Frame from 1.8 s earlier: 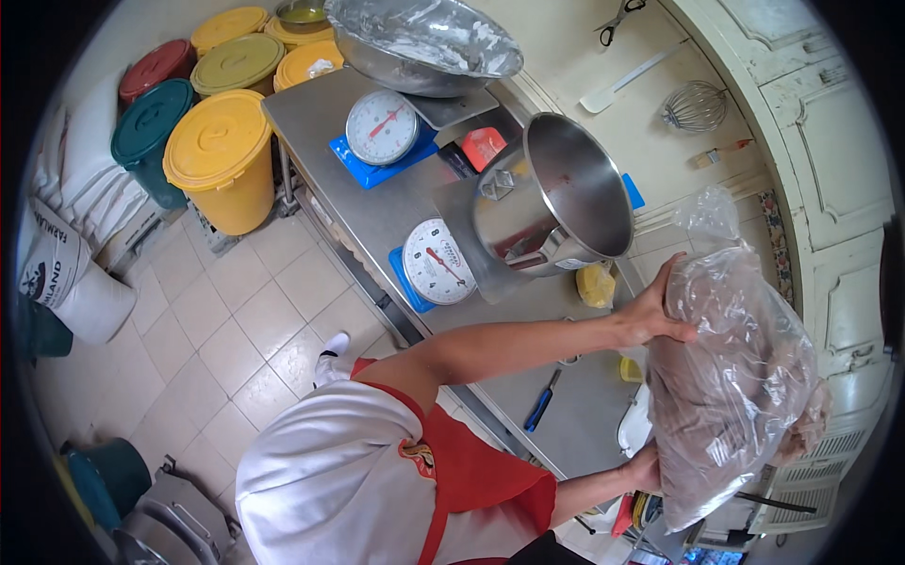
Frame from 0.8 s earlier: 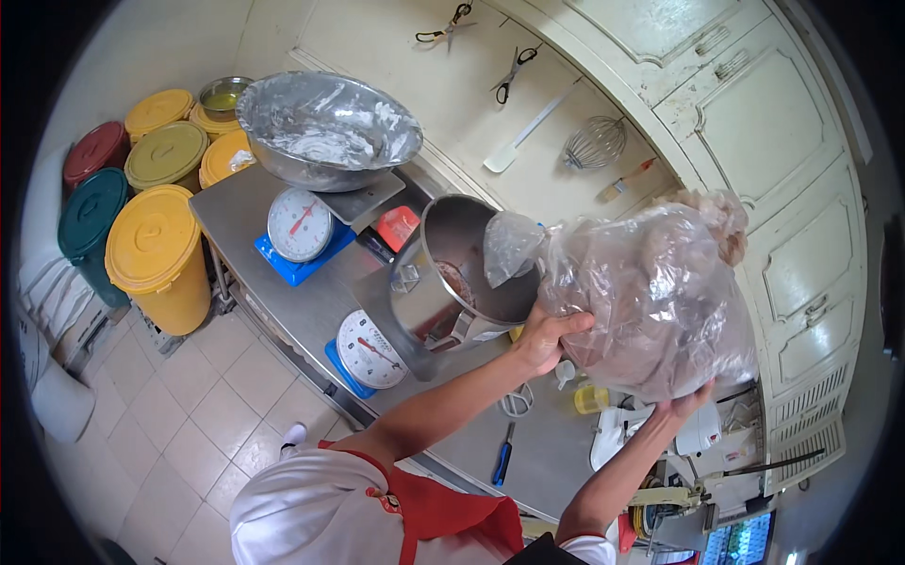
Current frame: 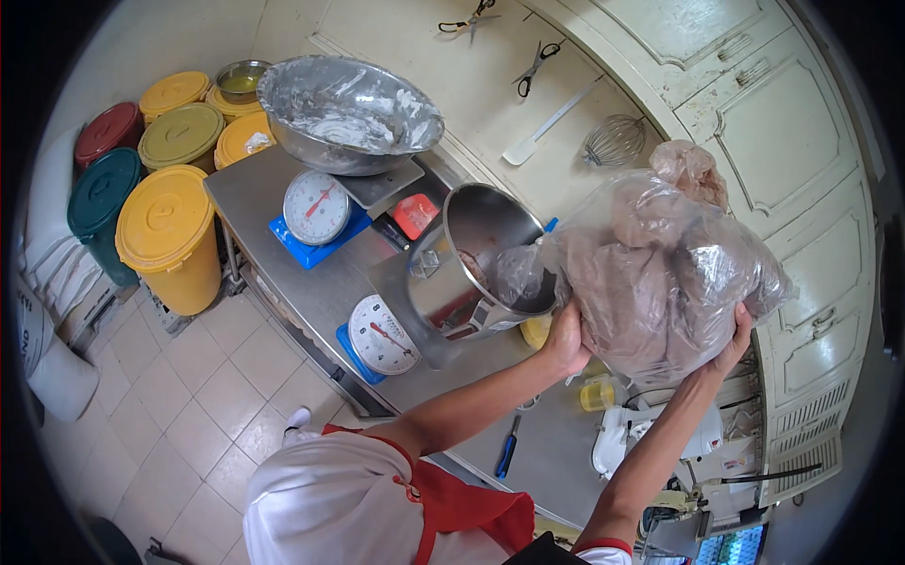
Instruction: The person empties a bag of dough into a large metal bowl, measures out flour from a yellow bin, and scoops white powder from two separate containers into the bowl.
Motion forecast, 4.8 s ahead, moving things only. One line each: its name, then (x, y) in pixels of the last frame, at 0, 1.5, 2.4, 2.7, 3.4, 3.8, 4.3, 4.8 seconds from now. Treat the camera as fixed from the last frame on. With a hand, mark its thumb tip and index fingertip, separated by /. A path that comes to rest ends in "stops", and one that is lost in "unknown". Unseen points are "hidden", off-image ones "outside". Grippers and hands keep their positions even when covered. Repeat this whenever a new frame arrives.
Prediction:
right hand: (740, 306)/(730, 284) (754, 277)/(748, 263) (758, 262)/(750, 248) (756, 262)/(747, 248) (758, 269)/(751, 256) stops

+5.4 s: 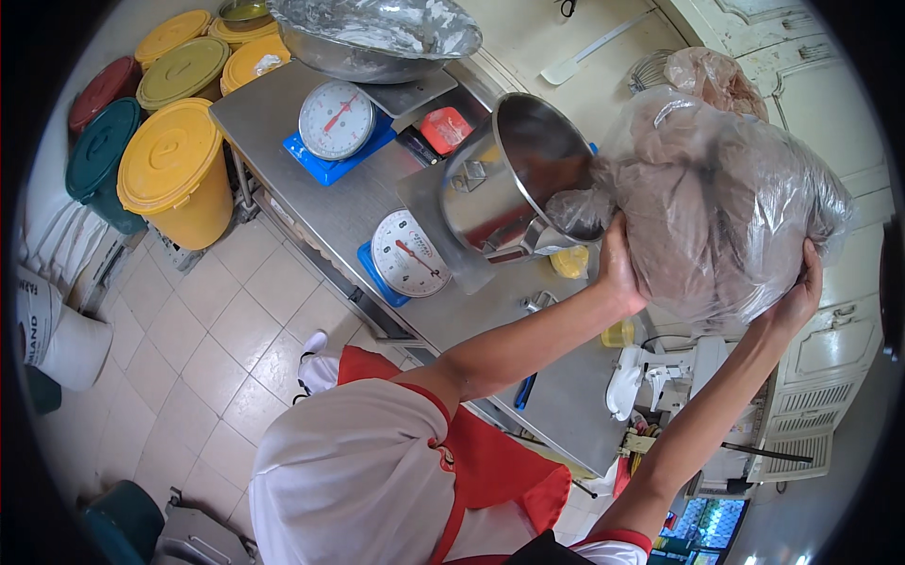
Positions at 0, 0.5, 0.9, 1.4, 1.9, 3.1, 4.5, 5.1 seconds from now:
right hand: (809, 247)/(804, 227) (805, 247)/(802, 229) (810, 256)/(805, 236) (809, 252)/(806, 232) (806, 252)/(802, 231) (802, 255)/(797, 234) (803, 257)/(801, 237) (772, 289)/(773, 269)

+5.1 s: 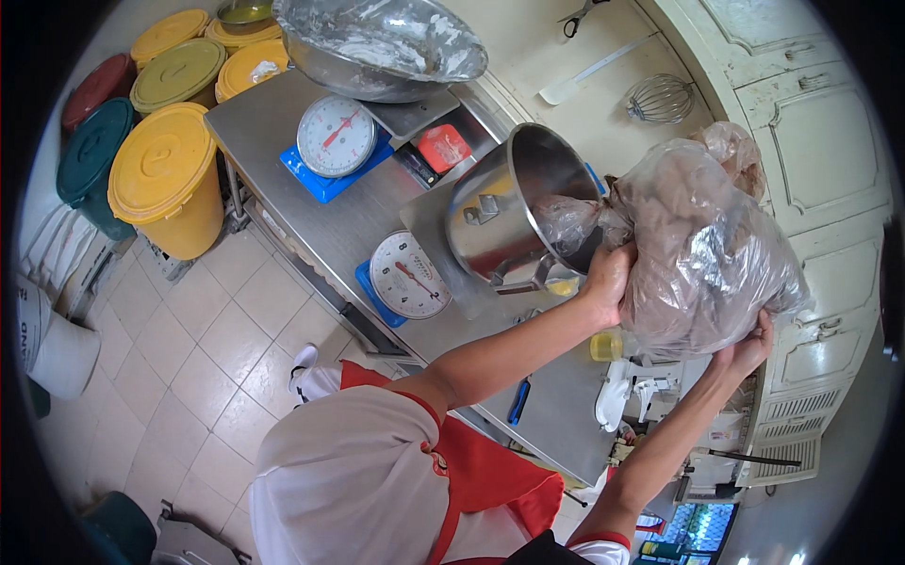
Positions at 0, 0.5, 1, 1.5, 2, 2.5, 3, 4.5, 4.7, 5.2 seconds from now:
clear plastic bag of brown powder: (703, 247) (686, 280) (681, 328) (585, 366) (507, 348) (512, 357) (517, 361) (491, 354) stops
left hand: (642, 239)/(660, 234) (675, 245)/(680, 242) (692, 296)/(691, 290) (596, 337)/(597, 320) (512, 320)/(515, 307) (500, 327)/(501, 312) (511, 323)/(513, 304) (508, 311)/(500, 294) (511, 301)/(514, 299) (539, 303)/(536, 305)
right hand: (762, 314)/(762, 295) (689, 351)/(692, 328) (663, 380)/(670, 353) (568, 403)/(577, 381) (488, 373)/(482, 362) (536, 393)/(538, 387) (536, 352)/(534, 350) (556, 352)/(554, 345) (556, 342)/(557, 332) (513, 349)/(519, 329)

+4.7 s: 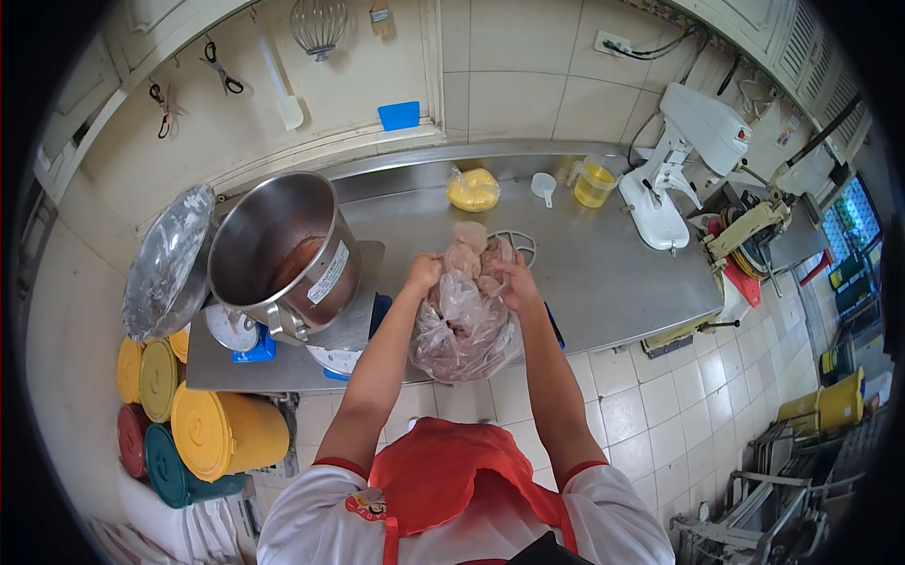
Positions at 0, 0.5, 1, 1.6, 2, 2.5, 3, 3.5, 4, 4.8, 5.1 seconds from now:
left hand: (441, 267)/(446, 261) (460, 244)/(462, 247) (463, 264)/(465, 263) (489, 294)/(485, 290) (454, 330)/(435, 302) (454, 308)/(456, 303) (470, 317)/(456, 292) (473, 305)/(474, 298) (450, 284)/(452, 293) (442, 297)/(452, 282) (450, 303)/(454, 296)
right hand: (495, 261)/(499, 247) (466, 307)/(459, 284) (463, 296)/(467, 287) (504, 290)/(504, 290) (513, 300)/(518, 289) (483, 294)/(475, 287) (494, 305)/(495, 300) (486, 271)/(481, 280) (465, 287)/(461, 287) (454, 313)/(445, 312) (462, 316)/(455, 318)

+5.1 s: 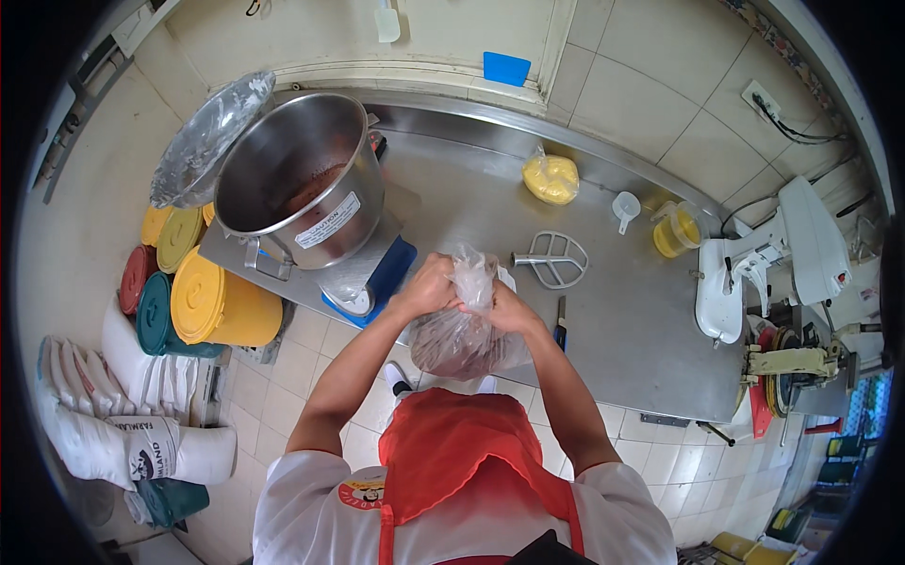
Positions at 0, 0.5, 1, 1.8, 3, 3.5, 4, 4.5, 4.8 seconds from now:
left hand: (458, 292)/(466, 287) (488, 301)/(467, 265) (460, 304)/(459, 281) (471, 306)/(477, 292) (465, 298)/(474, 287) (474, 290)/(478, 287) (453, 290)/(452, 289) (476, 292)/(479, 287) (463, 295)/(475, 285)
right hand: (463, 312)/(456, 310) (473, 287)/(467, 277) (465, 306)/(460, 283) (478, 293)/(478, 278) (478, 295)/(476, 287) (485, 301)/(485, 290) (488, 290)/(487, 288) (472, 302)/(470, 296) (477, 293)/(478, 295)

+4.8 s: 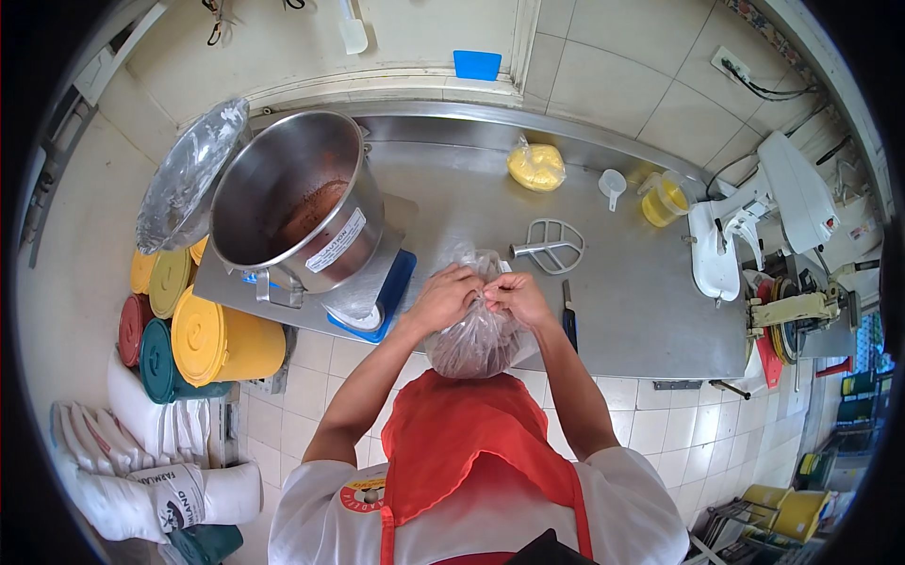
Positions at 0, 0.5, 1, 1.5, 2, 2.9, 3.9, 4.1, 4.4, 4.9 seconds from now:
clear plastic bag of brown powder: (474, 319) (475, 321) (474, 318) (473, 328) (479, 323) (482, 320) (465, 331) (437, 379) (346, 457) (176, 434)
left hand: (474, 294)/(484, 282) (478, 301)/(476, 290) (483, 296)/(479, 289) (486, 296)/(484, 282) (489, 306)/(486, 302) (488, 306)/(484, 304) (410, 365)/(447, 350) (396, 390)/(419, 374) (317, 474)/(330, 458) (189, 487)/(185, 451)
right hand: (486, 290)/(487, 292) (486, 288)/(485, 287) (492, 294)/(495, 295) (497, 304)/(498, 306) (498, 302)/(500, 305) (487, 291)/(488, 297) (509, 311)/(499, 309) (483, 366)/(478, 345) (376, 442)/(371, 428) (213, 450)/(192, 397)

